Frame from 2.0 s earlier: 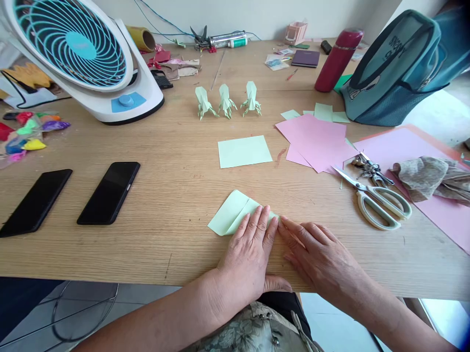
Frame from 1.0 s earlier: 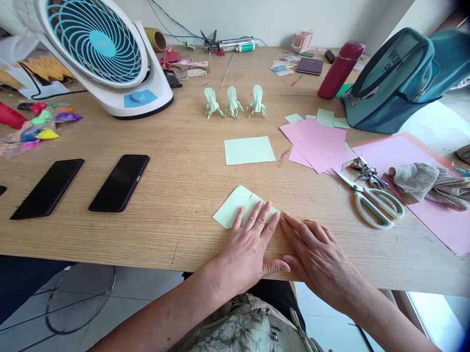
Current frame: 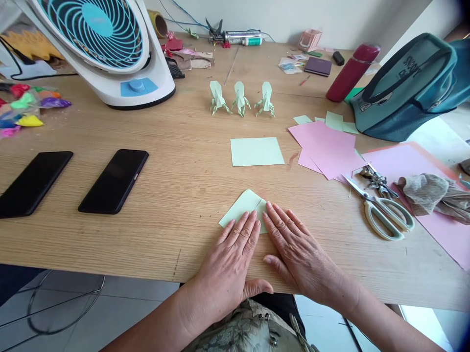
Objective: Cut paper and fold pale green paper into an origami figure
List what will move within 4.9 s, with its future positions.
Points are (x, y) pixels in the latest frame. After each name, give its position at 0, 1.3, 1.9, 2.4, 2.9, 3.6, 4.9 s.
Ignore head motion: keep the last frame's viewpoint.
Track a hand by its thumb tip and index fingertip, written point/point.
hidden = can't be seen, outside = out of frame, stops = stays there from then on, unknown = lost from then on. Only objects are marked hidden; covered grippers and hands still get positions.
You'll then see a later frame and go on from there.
folded pale green paper: (250, 212) (265, 251) (259, 213) (254, 195) (261, 188) (271, 180) (274, 172)
left hand: (276, 287)/(261, 224) (257, 256)/(258, 253) (263, 193)/(248, 204) (243, 181)/(223, 187) (243, 172)/(221, 177) (243, 172)/(260, 156) (254, 178)/(261, 169)
right hand: (263, 260)/(262, 215) (291, 262)/(278, 259) (269, 200)/(294, 213) (285, 183)/(289, 197) (296, 164)/(298, 186) (284, 168)/(295, 147) (278, 183)/(278, 172)

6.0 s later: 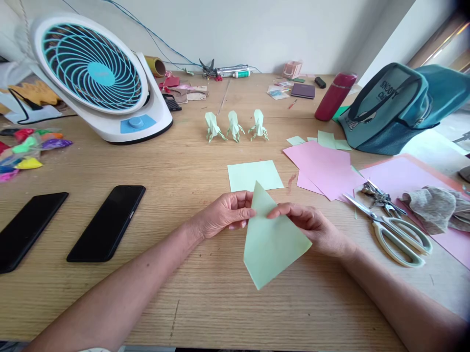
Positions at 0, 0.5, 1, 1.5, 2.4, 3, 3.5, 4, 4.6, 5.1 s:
folded pale green paper: (270, 239) (267, 181) (282, 185) (264, 203) stops
left hand: (260, 212)/(262, 203) (251, 195)/(254, 189) (254, 199)/(252, 195) (268, 221)/(263, 202) (257, 200)/(247, 210) (257, 200)/(251, 207) (256, 199)/(251, 205) (253, 200)/(250, 204) (250, 197)/(248, 203) (248, 197)/(249, 201)
right hand: (284, 227)/(270, 218) (292, 207)/(276, 207) (285, 201)/(289, 217) (268, 222)/(283, 228) (278, 207)/(277, 207) (282, 202)/(284, 206) (284, 201)/(286, 205) (284, 201)/(286, 204) (286, 201)/(290, 204) (286, 200)/(293, 201)

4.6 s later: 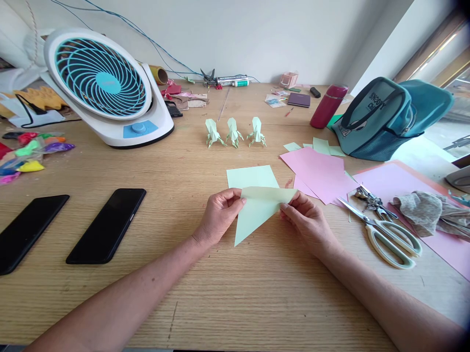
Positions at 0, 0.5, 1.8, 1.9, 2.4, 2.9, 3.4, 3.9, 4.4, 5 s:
folded pale green paper: (259, 207) (260, 207) (259, 211) (259, 212) (259, 217) (258, 240) stops
left hand: (248, 200)/(246, 206) (246, 200)/(247, 204) (246, 199)/(247, 203) (244, 198)/(247, 204) (238, 198)/(244, 207) (266, 225)/(279, 229) (266, 225)/(277, 229) (265, 219)/(273, 226) (270, 222)/(273, 230) (270, 224)/(268, 235)
right hand: (282, 204)/(286, 207) (282, 203)/(289, 204) (286, 203)/(287, 206) (287, 203)/(288, 207) (286, 205)/(287, 209) (282, 214)/(282, 221) (287, 205)/(274, 205) (274, 216)/(271, 212) stops

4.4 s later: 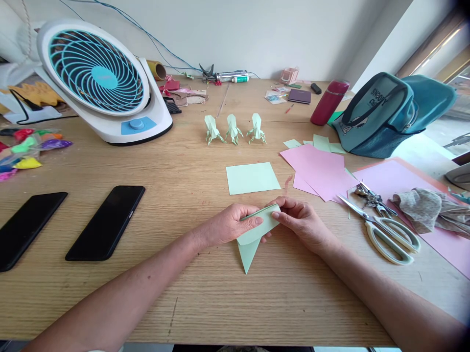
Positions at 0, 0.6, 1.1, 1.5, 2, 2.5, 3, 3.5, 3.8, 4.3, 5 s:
folded pale green paper: (256, 232) (257, 233) (257, 235) (257, 237) (257, 239) (258, 230) (253, 224) (253, 219) (252, 220) (251, 217) (250, 232)
left hand: (270, 219)/(273, 226) (270, 221)/(268, 232) (269, 220)/(269, 234) (269, 220)/(270, 236) (271, 222)/(265, 241) (267, 218)/(266, 226) (254, 211)/(253, 206) (243, 244)/(253, 232) (247, 243)/(253, 233) (244, 261)/(254, 231) (238, 278)/(250, 245)
right hand: (273, 213)/(271, 213) (273, 211)/(270, 212) (273, 211)/(271, 213) (273, 211)/(274, 216) (271, 212)/(275, 220) (274, 208)/(278, 215) (271, 218)/(273, 225) (274, 220)/(273, 222) (274, 221)/(273, 216) (277, 245)/(264, 220) (276, 283)/(266, 243)

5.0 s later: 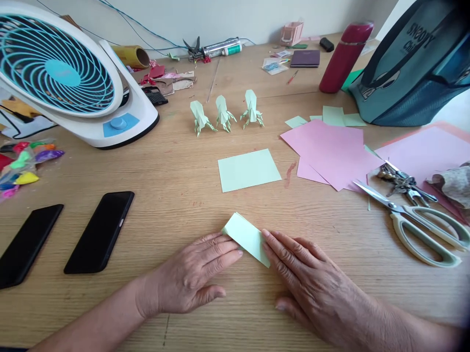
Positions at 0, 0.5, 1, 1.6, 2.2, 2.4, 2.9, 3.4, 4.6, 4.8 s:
folded pale green paper: (244, 237) (236, 238) (237, 237) (243, 240) (243, 240) (245, 245) (271, 263) (263, 241) (269, 220) (269, 218)
left hand: (229, 294)/(244, 253) (267, 338)/(272, 259) (262, 324)/(267, 242) (248, 264)/(252, 210) (242, 226)/(238, 217) (245, 226)/(239, 220) (284, 235)/(270, 239) (265, 213)/(255, 225) (273, 235)/(266, 222) (271, 233)/(264, 219)
right hand: (277, 293)/(263, 248) (277, 296)/(262, 259) (280, 294)/(263, 261) (280, 294)/(263, 261) (277, 295)/(263, 262) (282, 288)/(263, 262) (277, 246)/(281, 257) (269, 226)/(274, 237) (271, 238)/(282, 240) (272, 237)/(282, 241)

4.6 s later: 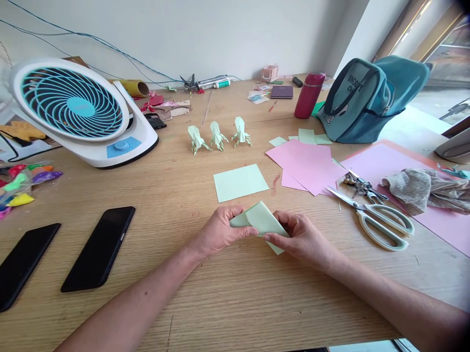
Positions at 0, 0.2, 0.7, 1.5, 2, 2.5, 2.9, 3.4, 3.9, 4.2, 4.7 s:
folded pale green paper: (260, 222) (260, 220) (257, 217) (262, 219) (253, 236) (250, 237) (255, 228) (252, 220) (251, 220) (257, 224) (254, 227)
left hand: (263, 232)/(258, 224) (262, 231)/(256, 222) (260, 231)/(254, 222) (252, 230)/(257, 228) (263, 220)/(258, 200) (256, 213)/(258, 214) (247, 204)/(246, 207) (247, 207)/(245, 207) (247, 207)/(247, 206) (254, 213)/(255, 212) (253, 213)/(252, 210)
right hand: (262, 237)/(272, 239) (263, 236)/(273, 240) (266, 230)/(280, 239) (270, 221)/(274, 237) (267, 233)/(277, 246) (264, 245)/(261, 241) (268, 232)/(271, 241) (276, 227)/(262, 221) (269, 238)/(259, 225) (271, 230)/(264, 223) (266, 234)/(258, 220)

